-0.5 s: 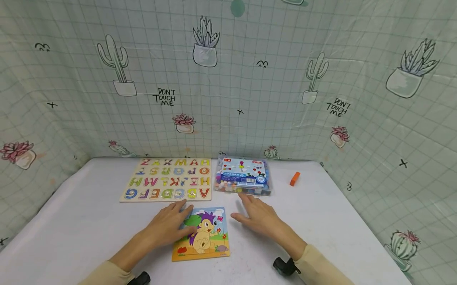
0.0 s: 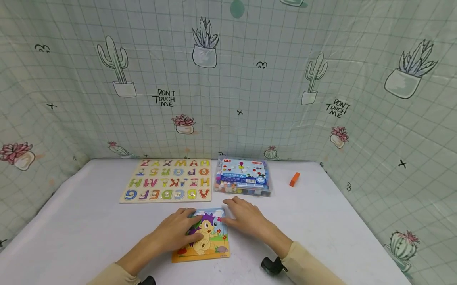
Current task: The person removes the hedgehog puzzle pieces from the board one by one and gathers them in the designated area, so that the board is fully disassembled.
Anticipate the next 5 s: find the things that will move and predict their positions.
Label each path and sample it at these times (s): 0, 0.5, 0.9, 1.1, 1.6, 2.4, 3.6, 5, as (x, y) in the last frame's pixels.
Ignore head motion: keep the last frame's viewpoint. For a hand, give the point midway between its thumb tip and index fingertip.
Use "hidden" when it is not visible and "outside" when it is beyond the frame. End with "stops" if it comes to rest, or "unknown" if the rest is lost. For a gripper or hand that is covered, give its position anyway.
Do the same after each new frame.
jigsaw piece with pink butterfly and cloud: (217, 218) (217, 218) (217, 218) (217, 218) (216, 218) (216, 217) (224, 217) (252, 217)
left hand: (206, 225) (210, 230) (211, 230) (212, 234) (213, 238) unknown
right hand: (224, 209) (219, 217) (218, 216) (218, 215) (217, 214) (215, 209) (229, 207) (252, 210)

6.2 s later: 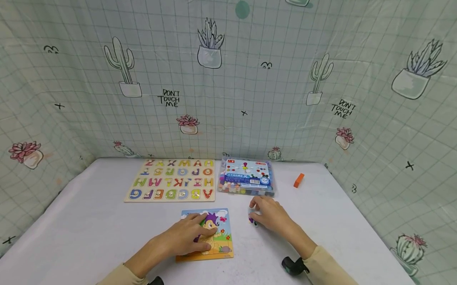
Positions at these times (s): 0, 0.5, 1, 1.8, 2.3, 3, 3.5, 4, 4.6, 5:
right hand: (252, 211) (245, 212) (236, 211) (216, 213) (214, 212) (217, 213) (217, 215) (216, 217) stops

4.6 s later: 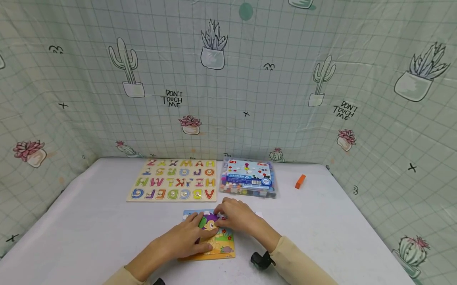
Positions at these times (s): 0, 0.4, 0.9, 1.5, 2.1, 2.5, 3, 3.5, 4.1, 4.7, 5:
jigsaw piece with purple spikes and green leaves: (209, 217) (209, 217) (208, 217) (208, 216) (225, 212) (242, 218) (266, 217) (271, 218) stops
right hand: (217, 218) (216, 218) (214, 217) (213, 210) (231, 207) (247, 212) (269, 211) (274, 213) (274, 214) (248, 210) (227, 211)

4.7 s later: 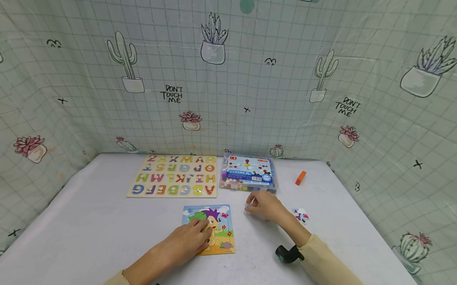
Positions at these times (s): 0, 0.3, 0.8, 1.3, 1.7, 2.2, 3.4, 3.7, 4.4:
jigsaw piece with blue sky and green treetop: (194, 215) (194, 215) (194, 215) (194, 215) (194, 215) (194, 214) (195, 210) (207, 205) (244, 213)
right hand: (248, 206) (228, 208) (207, 211) (202, 212) (203, 211) (201, 207) (201, 204) (213, 200) (249, 205)

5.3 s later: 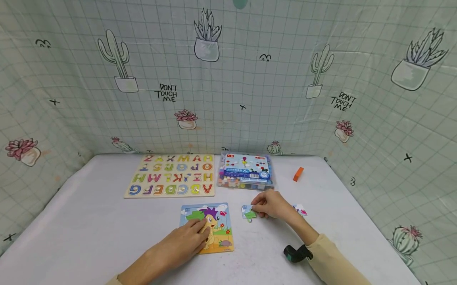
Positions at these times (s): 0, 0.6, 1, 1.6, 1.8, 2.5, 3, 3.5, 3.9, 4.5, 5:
jigsaw piece with hedgehog snout and red flowers: (218, 226) (218, 226) (218, 226) (218, 226) (218, 226) (218, 223) (218, 221) (222, 216) (219, 221) stops
right hand: (253, 206) (248, 208) (231, 216) (220, 221) (219, 221) (219, 221) (221, 217) (225, 210) (222, 215) stops

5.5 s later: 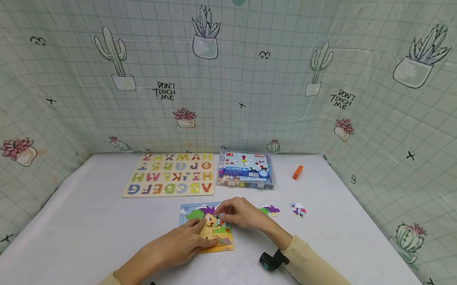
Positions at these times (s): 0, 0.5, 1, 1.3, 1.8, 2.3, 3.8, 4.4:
jigsaw piece with hedgehog snout and red flowers: (217, 220) (218, 219) (223, 205) (246, 207) (297, 226) (304, 229) stops
left hand: (214, 243) (214, 243) (214, 243) (216, 243) (216, 243) (217, 242) (217, 249) (214, 253)
right hand: (219, 215) (220, 215) (227, 198) (249, 199) (299, 218) (306, 221) (227, 219) (210, 220)

